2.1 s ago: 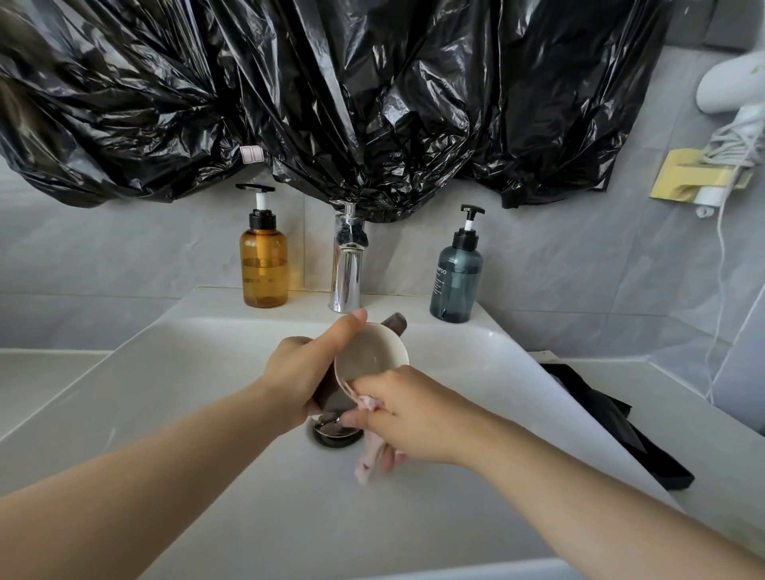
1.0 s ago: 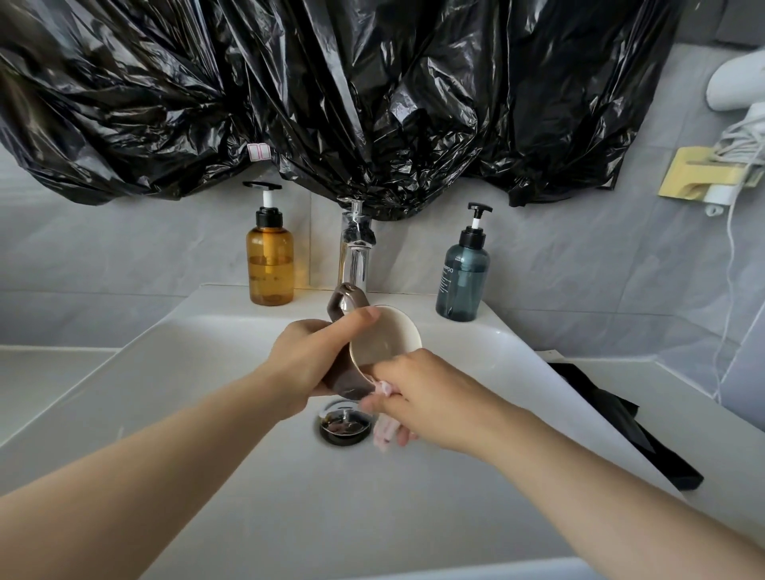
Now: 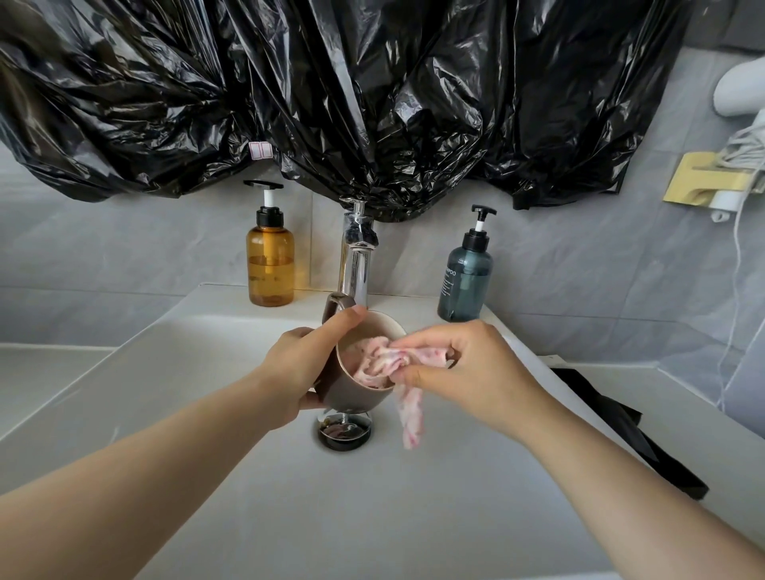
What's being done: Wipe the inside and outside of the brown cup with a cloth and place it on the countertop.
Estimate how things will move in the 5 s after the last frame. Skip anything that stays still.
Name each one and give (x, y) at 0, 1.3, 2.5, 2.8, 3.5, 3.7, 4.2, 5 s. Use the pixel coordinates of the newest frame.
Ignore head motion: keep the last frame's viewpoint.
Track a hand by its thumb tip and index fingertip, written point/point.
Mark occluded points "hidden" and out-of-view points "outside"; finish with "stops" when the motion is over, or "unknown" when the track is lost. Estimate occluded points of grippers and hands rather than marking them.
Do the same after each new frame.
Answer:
brown mug with white interior: (360, 361) (373, 378) (375, 372) (386, 390) (374, 379) (371, 372) (373, 363) (363, 360)
pink patterned cloth: (397, 374) (384, 357) (394, 380) (414, 353) (459, 380) (418, 353) (419, 370) (390, 374)
left hand: (364, 311)/(351, 341) (387, 331)/(375, 362) (385, 320)/(373, 354) (370, 299)/(365, 312) (359, 314)/(355, 331) (355, 310)/(350, 333) (351, 306)/(349, 327) (357, 319)/(367, 331)
right hand: (391, 374)/(386, 356) (381, 445)/(361, 379) (379, 420)/(409, 397) (399, 411)/(420, 385) (444, 296)/(472, 339) (418, 327)/(409, 321) (404, 333)/(409, 326) (379, 337)/(390, 299)

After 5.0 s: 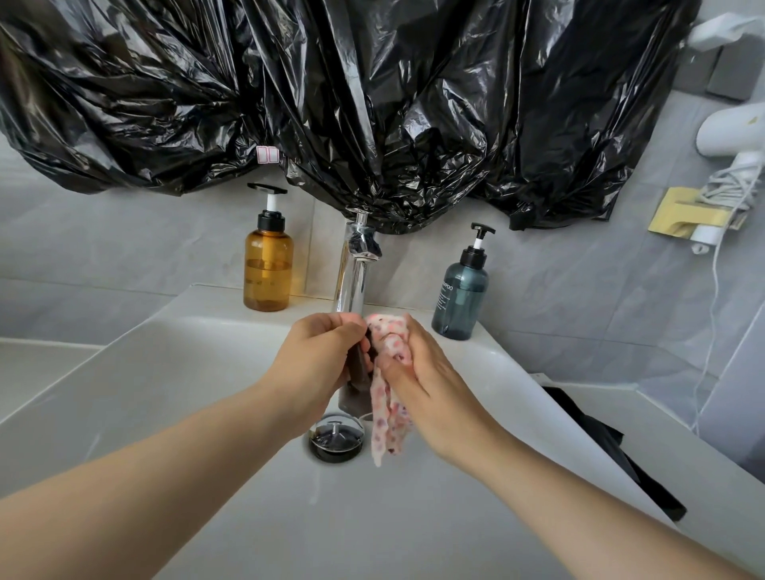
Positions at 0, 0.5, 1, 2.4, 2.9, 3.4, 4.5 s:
brown mug with white interior: (362, 371) (398, 384) (380, 375) (401, 352) (395, 353) (399, 343) (389, 332)
pink patterned cloth: (387, 385) (423, 356) (402, 366) (454, 335) (451, 340) (464, 333) (427, 320)
left hand: (358, 328)/(369, 341) (380, 337)/(387, 340) (368, 335)/(375, 336) (348, 304)/(354, 300) (344, 299)/(353, 297) (357, 308)/(365, 318) (380, 315)/(396, 325)
right hand: (380, 348)/(390, 310) (435, 317)/(414, 330) (402, 325)/(404, 327) (447, 297)/(413, 344) (444, 302)/(431, 345) (455, 288)/(408, 347) (425, 314)/(417, 278)

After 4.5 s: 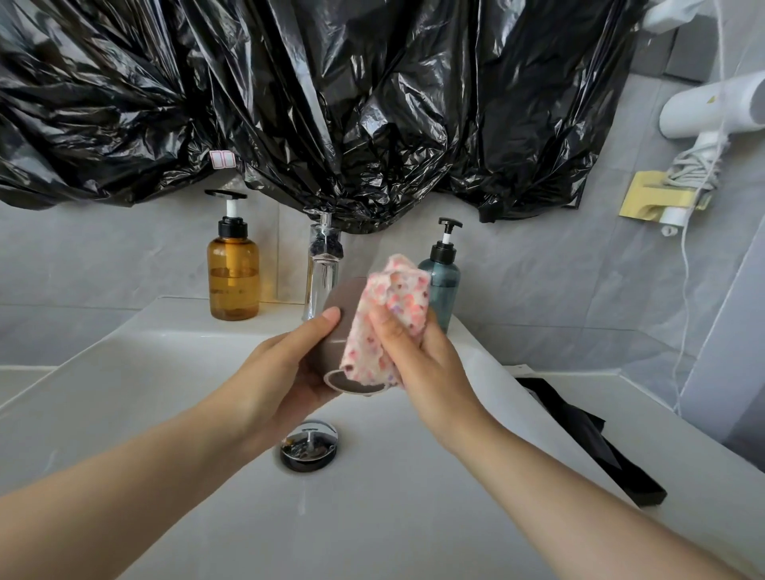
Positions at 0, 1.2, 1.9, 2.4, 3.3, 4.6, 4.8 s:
brown mug with white interior: (350, 335) (353, 331) (345, 308) (329, 330) (327, 321) (332, 326) (323, 321)
pink patterned cloth: (385, 321) (389, 318) (388, 337) (375, 346) (393, 376) (385, 410) (410, 362)
left hand: (337, 318)/(360, 326) (350, 324)/(366, 336) (340, 299)/(356, 314) (340, 308)/(344, 331) (329, 295)/(336, 310) (324, 298)/(339, 323) (322, 297)/(325, 316)
right hand: (379, 314)/(376, 277) (385, 297)/(379, 271) (387, 303)/(364, 297) (374, 312)/(352, 324) (383, 307)/(379, 330) (390, 314)/(366, 342) (424, 282)/(408, 317)

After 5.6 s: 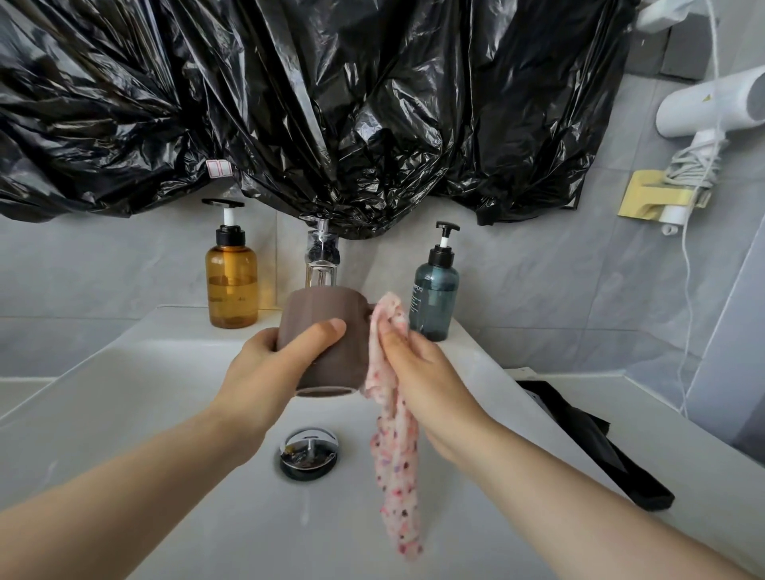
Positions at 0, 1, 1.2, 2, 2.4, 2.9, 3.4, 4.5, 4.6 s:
brown mug with white interior: (324, 340) (382, 502) (382, 502) (365, 494) (365, 490) (339, 437) (335, 387) (345, 376) (339, 364)
pink patterned cloth: (393, 419) (386, 375) (448, 382) (454, 397) (450, 397) (467, 422) (432, 439) (429, 386) (418, 382)
left hand: (338, 326)/(322, 331) (393, 388)/(401, 393) (390, 388)/(382, 381) (400, 517)/(399, 426) (400, 507)/(400, 426) (358, 375)/(343, 396) (309, 333)/(333, 362) (350, 342)/(352, 360) (338, 327)/(347, 346)
right hand: (375, 317)/(362, 334) (395, 314)/(367, 341) (459, 302)/(433, 339) (456, 308)/(467, 350) (449, 310)/(462, 350) (440, 337)/(445, 356) (390, 341)/(373, 350) (417, 321)/(399, 315) (404, 319)/(404, 298)

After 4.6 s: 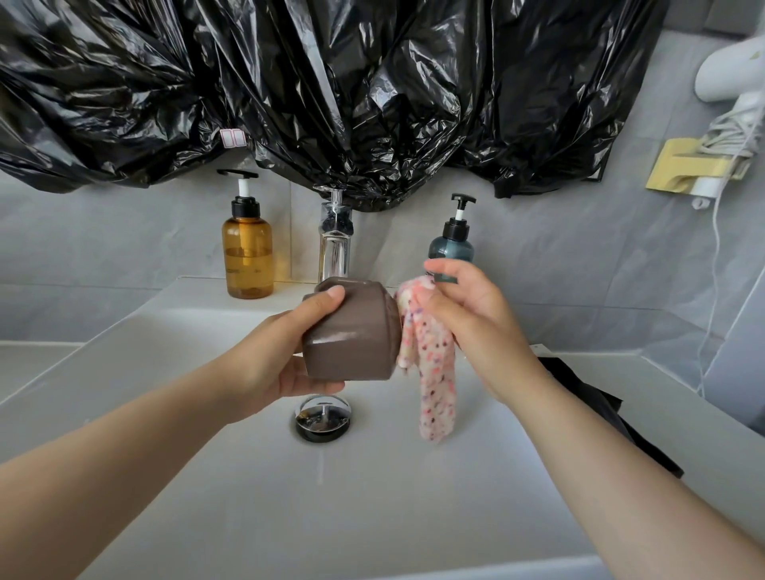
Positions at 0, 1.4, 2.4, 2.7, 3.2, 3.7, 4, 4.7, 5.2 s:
brown mug with white interior: (351, 332) (343, 302) (346, 291) (355, 304) (364, 315) (340, 310) (346, 325) (505, 505) hidden
pink patterned cloth: (429, 353) (419, 374) (395, 404) (435, 336) (423, 401) (425, 381) (452, 344) hidden outside
left hand: (351, 297)/(360, 317) (332, 275)/(334, 278) (314, 246)/(334, 271) (330, 258)/(356, 287) (347, 276)/(372, 296) (341, 280)/(324, 290) (352, 299)/(327, 289) (618, 531)/(457, 337) unknown
right hand: (417, 291)/(417, 270) (394, 283)/(393, 301) (387, 326)/(390, 325) (439, 266)/(443, 265) (418, 278)/(391, 264) (406, 284)/(398, 316) (443, 272)/(428, 258) outside outside

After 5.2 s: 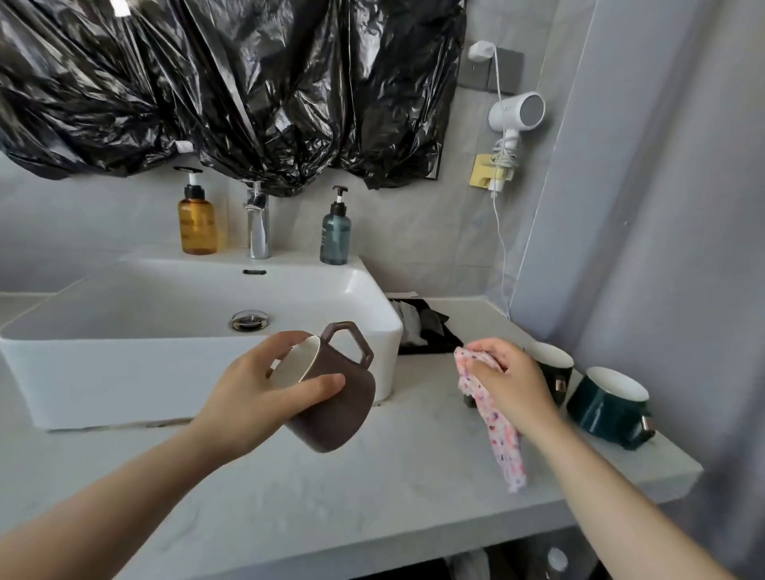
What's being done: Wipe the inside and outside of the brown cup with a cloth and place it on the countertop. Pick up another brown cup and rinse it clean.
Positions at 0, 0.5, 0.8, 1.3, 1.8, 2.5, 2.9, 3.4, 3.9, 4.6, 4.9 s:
brown mug with white interior: (324, 392) (323, 414) (307, 426) (250, 418) outside outside outside outside outside hidden hidden
pink patterned cloth: (495, 415) (462, 446) stops
left hand: (336, 380)/(324, 341) (336, 408)/(328, 357) (316, 426)/(325, 360) (186, 380)/(194, 375) outside outside outside outside (18, 456)/(30, 452) (372, 427)/(381, 424) (410, 402)/(418, 403)
right hand: (465, 358)/(464, 350) (395, 355)/(382, 348) (358, 356)/(349, 387) (314, 369)/(312, 399) outside outside outside outside (207, 419)/(213, 414) (490, 385)/(489, 379) (496, 385)/(517, 353)

